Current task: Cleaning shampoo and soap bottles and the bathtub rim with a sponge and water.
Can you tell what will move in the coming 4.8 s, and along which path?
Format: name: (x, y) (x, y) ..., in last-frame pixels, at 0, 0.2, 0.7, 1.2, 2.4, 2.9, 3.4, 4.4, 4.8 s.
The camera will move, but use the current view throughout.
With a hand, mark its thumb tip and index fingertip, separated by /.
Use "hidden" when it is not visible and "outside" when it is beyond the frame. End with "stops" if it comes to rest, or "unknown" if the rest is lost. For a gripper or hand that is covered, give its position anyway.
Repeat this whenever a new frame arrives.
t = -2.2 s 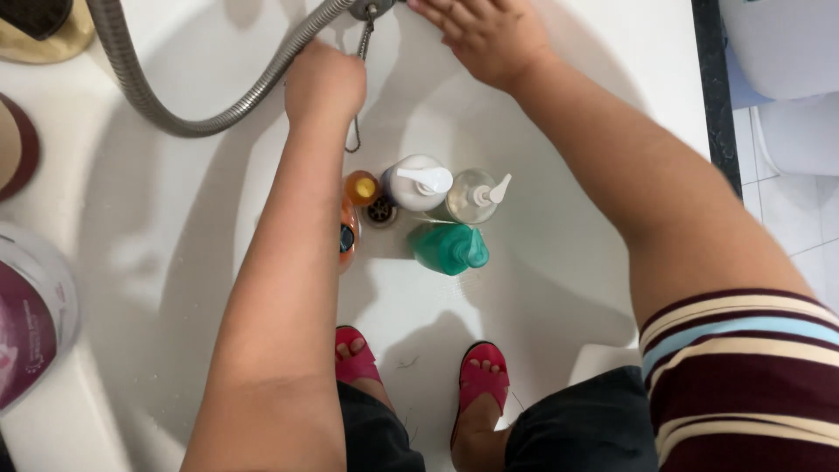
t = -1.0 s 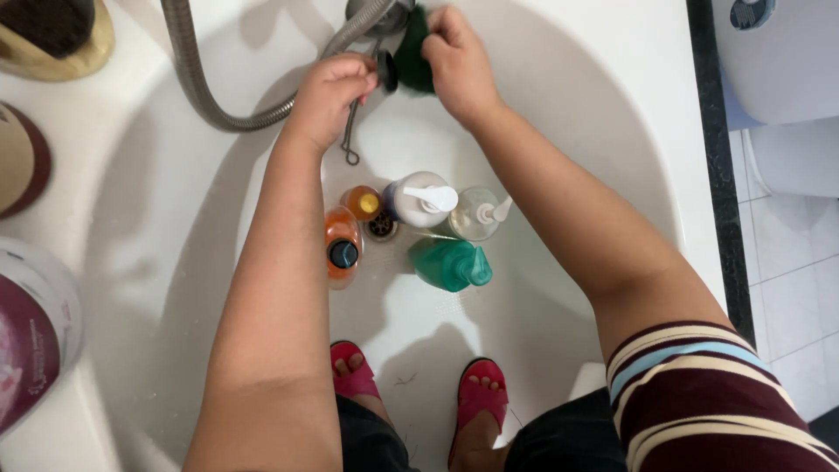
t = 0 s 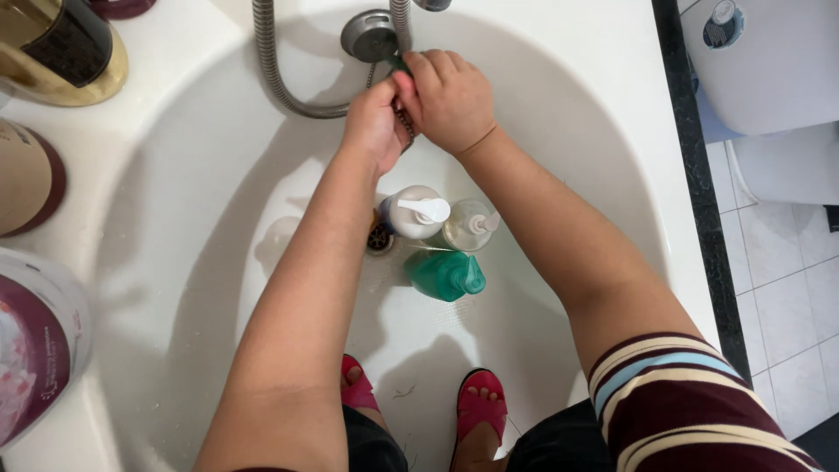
dark green scouring sponge: (400, 62) (446, 82) (353, 21) (322, 33) (331, 36) (448, 65) (446, 69) (449, 70) (437, 65)
drain plug on a chain: (410, 81) (420, 72) (351, 75) (346, 84) (350, 87) (381, 80) (381, 75) (385, 71) (389, 71)
flexible metal shower hose: (312, 110) (312, 110) (254, 131) (249, 133) (241, 139) (265, 132) (267, 139) (270, 140) (263, 141)
left hand: (400, 73)/(410, 84) (411, 80)/(407, 95) (332, 64)/(344, 87) (321, 73)/(337, 89) (335, 85)/(341, 100) (387, 95)/(379, 98) (392, 89)/(383, 92) (394, 82)/(386, 97) (390, 92)/(382, 90)
right hand: (396, 79)/(403, 55) (425, 65)/(455, 80) (402, 23)/(393, 5) (378, 53)/(335, 33) (373, 81)/(348, 44) (454, 105)/(445, 67) (457, 107)/(447, 72) (457, 113)/(450, 76) (437, 104)/(434, 66)

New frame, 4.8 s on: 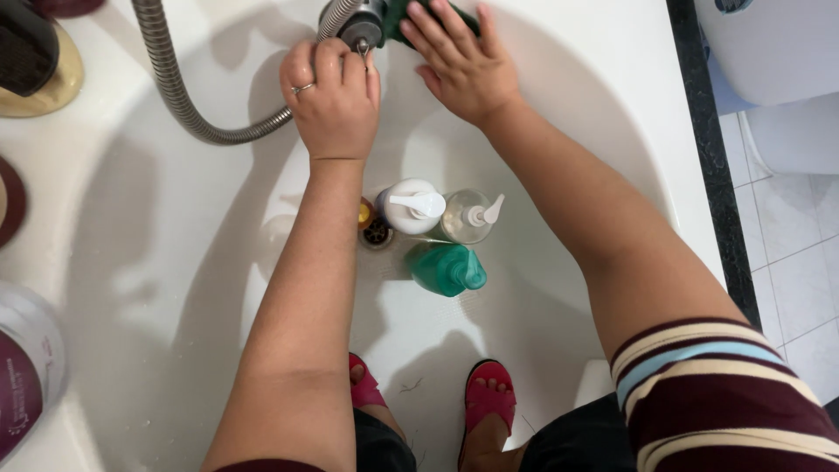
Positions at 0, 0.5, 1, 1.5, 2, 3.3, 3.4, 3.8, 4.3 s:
dark green scouring sponge: (417, 20) (388, 79) (380, 70) (389, 74) (469, 27) (605, 153) (601, 133) (625, 145) outside
drain plug on a chain: (362, 34) (344, 46) stops
flexible metal shower hose: (229, 136) (252, 130) (277, 137) (242, 138) (318, 119) (251, 67) (241, 68) (236, 35) (236, 35)
left hand: (365, 59)/(356, 58) (350, 103)/(339, 109) (327, 156)/(329, 159) (317, 131)/(330, 150) (389, 145)/(390, 157) (342, 94)/(353, 127) (348, 92)/(355, 129) (307, 77)/(316, 138) (156, 329)/(219, 316)
right hand: (423, 65)/(412, 20) (407, 130)/(382, 84) (383, 125)/(362, 82) (402, 126)/(368, 91) (496, 75)/(468, 29) (613, 214)/(604, 162) (615, 199)/(602, 145) (627, 187)/(615, 159) outside

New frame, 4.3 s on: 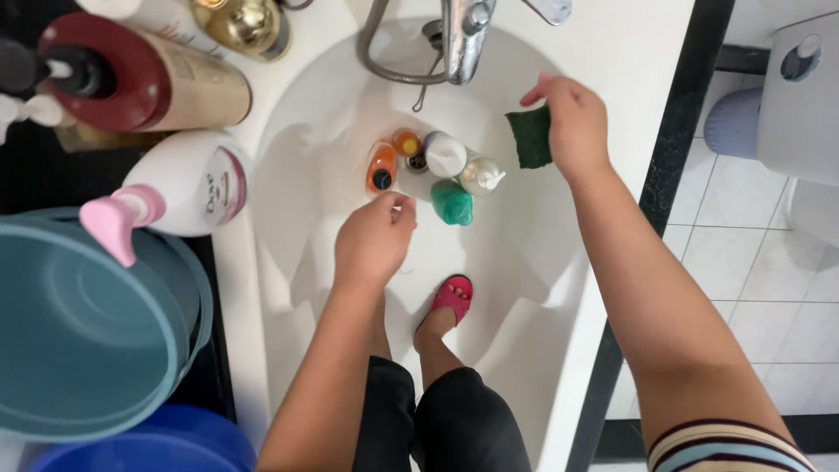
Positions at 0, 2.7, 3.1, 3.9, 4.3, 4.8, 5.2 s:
dark green scouring sponge: (531, 136) hidden (338, 235) (352, 98) (382, 100) (327, 131) (321, 173)
steel handheld shower head: hidden hidden (496, 136) outside outside (413, 116) (391, 151)
flexible metal shower hose: (393, 76) outside (297, 162) (324, 88) (318, 93) (320, 90) (324, 80)
left hand: (407, 202)/(406, 208) outside (341, 201)/(335, 201) (366, 112)/(359, 109) (367, 103)/(370, 95) (338, 155)/(333, 152) (336, 193)/(324, 189)

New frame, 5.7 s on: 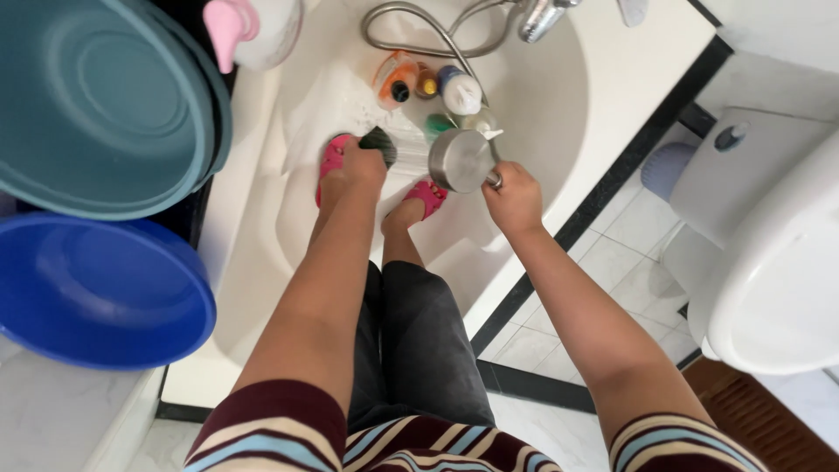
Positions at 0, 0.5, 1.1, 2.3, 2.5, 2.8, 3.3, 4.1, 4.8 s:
dark green scouring sponge: (379, 144) (368, 142) (250, 184) (224, 196) stops
steel handheld shower head: (460, 160) (475, 151) (479, 158) (544, 156) (548, 150) (540, 133) (544, 136) (562, 147) (578, 176)
flexible metal shower hose: (393, 7) (389, 13) (406, 12) (466, 38) (482, 42) (506, 58) (536, 59) (542, 39) (549, 56)
orange bottle with black cap: (396, 80) (396, 80) (396, 80) (396, 80) (396, 80) (396, 80) (402, 83) (394, 91) (400, 101)
left hand: (378, 148)/(372, 138) (375, 129)/(383, 155) (259, 180)/(236, 191) (330, 164)/(324, 162) (379, 147)/(364, 137) (415, 114)/(398, 83) (406, 101)/(400, 78) (399, 88)/(385, 62) (422, 124)/(420, 85)
right hand: (484, 179)/(493, 177) (485, 175)/(495, 184) (491, 182)/(503, 191) (526, 185)/(535, 198) (528, 178)/(534, 193) (530, 168)/(532, 176) (535, 171)/(533, 174) (552, 180)/(552, 182) (568, 208)/(574, 204)

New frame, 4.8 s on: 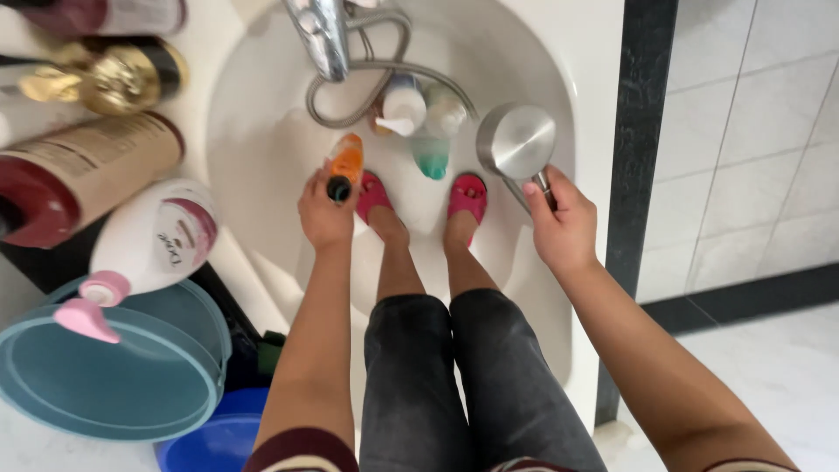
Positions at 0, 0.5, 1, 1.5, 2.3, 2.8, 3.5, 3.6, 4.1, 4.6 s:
steel handheld shower head: (516, 140) (544, 140) (584, 96) (602, 103) (557, 164) (553, 179) (530, 177) (547, 167) (478, 207) (555, 155)
flexible metal shower hose: (380, 63) (400, 48) (417, 53) (463, 62) (484, 75) (480, 72) (465, 66) (461, 69) (485, 89) (470, 84)
green pump bottle: (431, 153) (431, 153) (431, 153) (431, 153) (430, 159) (416, 168) (416, 178) (416, 179) (421, 176) (427, 180)
white pump bottle with blue label: (402, 102) (402, 102) (402, 102) (409, 98) (421, 99) stops
left hand: (359, 186)/(329, 159) (360, 184)/(334, 164) (406, 153)/(380, 114) (410, 128)/(396, 110) (437, 173)/(409, 157) (398, 186)/(396, 166) (397, 204)/(392, 182) (395, 207)/(390, 187) (406, 216)/(403, 201) (402, 210)/(403, 190)
right hand: (527, 186)/(537, 171) (547, 184)/(553, 172) (571, 144)/(578, 129) (589, 146)/(597, 131) (567, 201)/(572, 188) (554, 217)/(559, 204) (539, 211)/(545, 194) (542, 206)/(548, 193) (503, 228)/(504, 208) (551, 193)/(555, 184)

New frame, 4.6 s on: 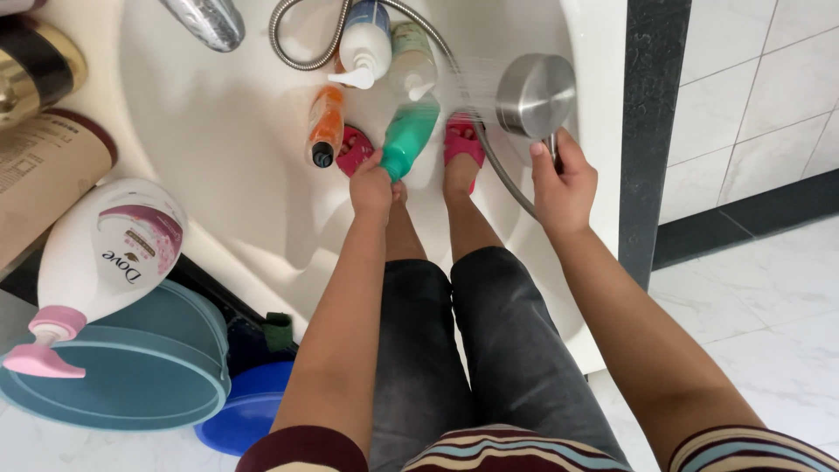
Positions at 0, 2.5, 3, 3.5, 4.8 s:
steel handheld shower head: (536, 96) (572, 80) (575, 94) (562, 104) (601, 129)
flexible metal shower hose: (419, 21) (496, 2) (530, 32) outside outside
right hand: (535, 146)/(541, 131) (572, 136)/(568, 120) (575, 148)/(575, 131) (560, 159)/(566, 144) (591, 176)/(594, 159)

